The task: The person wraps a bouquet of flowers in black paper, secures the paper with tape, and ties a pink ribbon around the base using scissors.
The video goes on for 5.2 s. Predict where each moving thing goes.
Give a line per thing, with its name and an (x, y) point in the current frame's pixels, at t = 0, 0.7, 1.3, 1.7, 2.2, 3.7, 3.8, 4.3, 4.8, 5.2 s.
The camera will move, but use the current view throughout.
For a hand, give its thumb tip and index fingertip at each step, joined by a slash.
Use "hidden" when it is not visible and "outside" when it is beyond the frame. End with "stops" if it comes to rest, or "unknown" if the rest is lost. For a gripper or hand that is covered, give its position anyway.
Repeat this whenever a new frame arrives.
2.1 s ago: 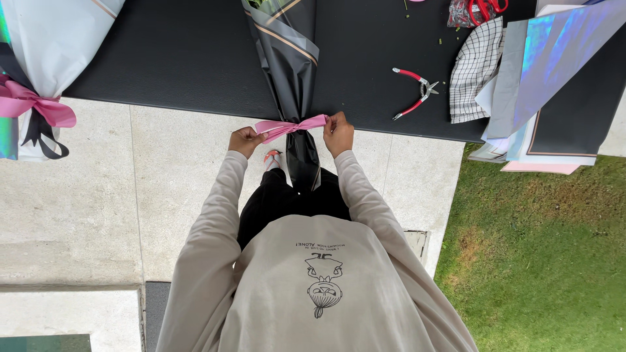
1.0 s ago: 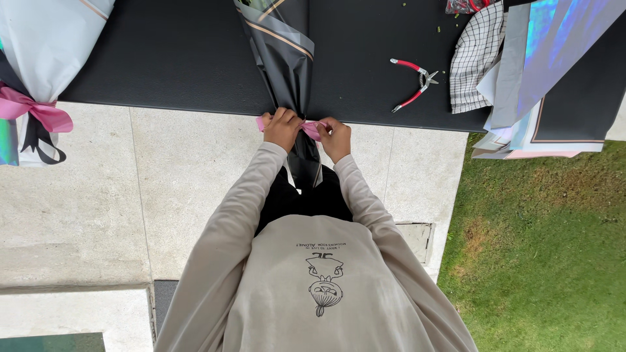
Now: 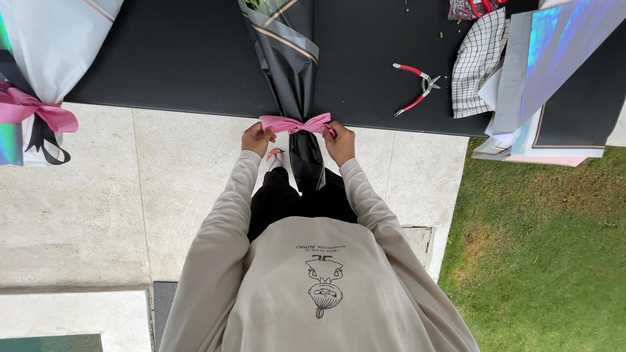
flower bouquet in black paper with pink bow: (292, 68) (293, 71) (291, 64) (298, 49) (294, 38) (281, 48) (282, 47) (292, 42) (292, 26) (309, 6)
left hand: (273, 128)/(273, 129) (270, 137)/(270, 139) (241, 59)/(246, 42) (250, 22)/(250, 20) (242, 25)/(244, 33) outside outside outside outside (298, 114)/(273, 95)
right hand: (323, 129)/(324, 133) (329, 118)/(330, 121) (305, 134)/(338, 112) (343, 137)/(370, 97) (349, 110)/(374, 85) (344, 112)/(360, 101) (344, 113)/(360, 100) (346, 114)/(363, 105) (327, 117)/(345, 110) (271, 111)/(293, 91)

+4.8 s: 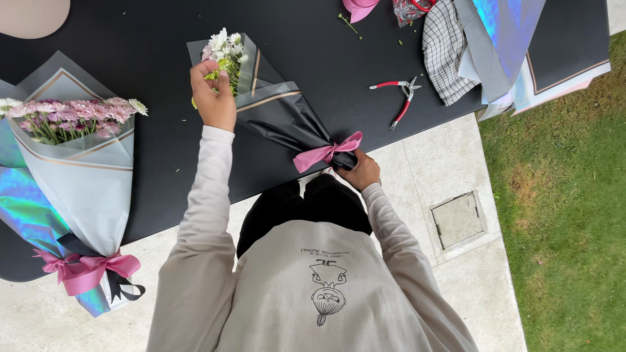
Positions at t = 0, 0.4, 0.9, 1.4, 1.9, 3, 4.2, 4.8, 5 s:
flower bouquet in black paper with pink bow: (276, 112) (282, 91) (291, 139) (282, 145) (234, 183) (250, 237) (231, 270) (214, 238) (203, 245)
left hand: (222, 72)/(215, 65) (313, 183)/(284, 171) (289, 225)/(259, 210) (279, 210)/(259, 206) (242, 225)/(228, 229) (260, 225)/(255, 235) (257, 261)/(248, 271) (268, 266)/(258, 273) (269, 265)/(257, 274)
right hand: (337, 169)/(349, 154) (290, 189)/(299, 163) (328, 154)/(322, 152) (287, 130)/(285, 127) (239, 268)/(239, 273) (336, 350)/outside (289, 350)/outside outside outside

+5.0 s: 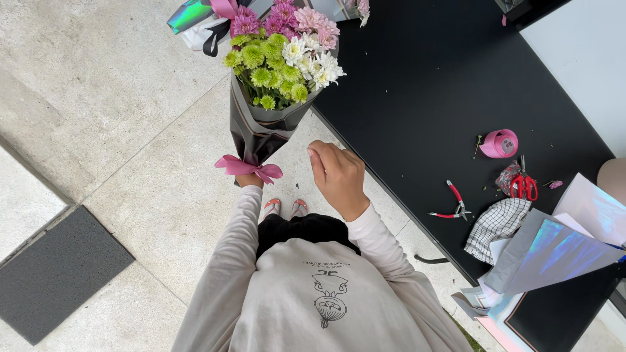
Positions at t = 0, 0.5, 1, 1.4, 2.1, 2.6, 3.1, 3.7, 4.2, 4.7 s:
flower bouquet in black paper with pink bow: (272, 93) (341, 61) (423, 90) (473, 98) (500, 90) (514, 86) (474, 96) (486, 90) stops
red-handled scissors: (523, 180) (523, 180) (523, 180) (523, 180) (527, 178) (533, 176) (462, 177) (417, 185) (406, 172) (402, 166)
left hand: (266, 163)/(251, 156) (294, 132)/(285, 130) (371, 145)/(361, 141) (429, 163)/(406, 149) (418, 142)/(418, 127) (420, 131)/(430, 121) (407, 135)/(415, 121) (418, 134)/(420, 131) (419, 142)/(413, 142) (407, 155)/(406, 153)
right hand: (309, 150)/(309, 149) (312, 156)/(322, 131) (397, 188)/(403, 177) (457, 224)/(460, 220) (518, 191)/(529, 183) (523, 180)/(539, 181) (468, 188)/(451, 176) (421, 192)/(406, 178) (406, 173)/(395, 172) (402, 166)/(387, 165)

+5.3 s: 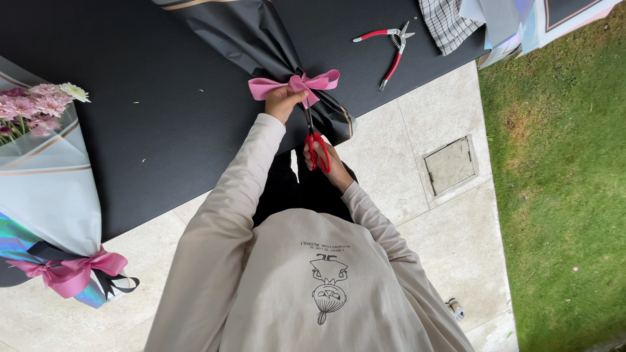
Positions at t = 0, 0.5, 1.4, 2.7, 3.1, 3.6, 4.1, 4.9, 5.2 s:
red-handled scissors: (314, 138) (314, 132) (318, 128) (316, 128) (329, 148) (332, 125) stops
left hand: (311, 90)/(304, 94) (299, 81)/(298, 90) (308, 85)/(301, 89) (307, 81)/(300, 85) (303, 84)/(298, 86) stops
right hand: (314, 140)/(304, 148) (314, 137)/(304, 145) (319, 131)/(307, 140) (315, 130)/(308, 141) (325, 156)/(327, 158) (330, 133)/(333, 139) stops

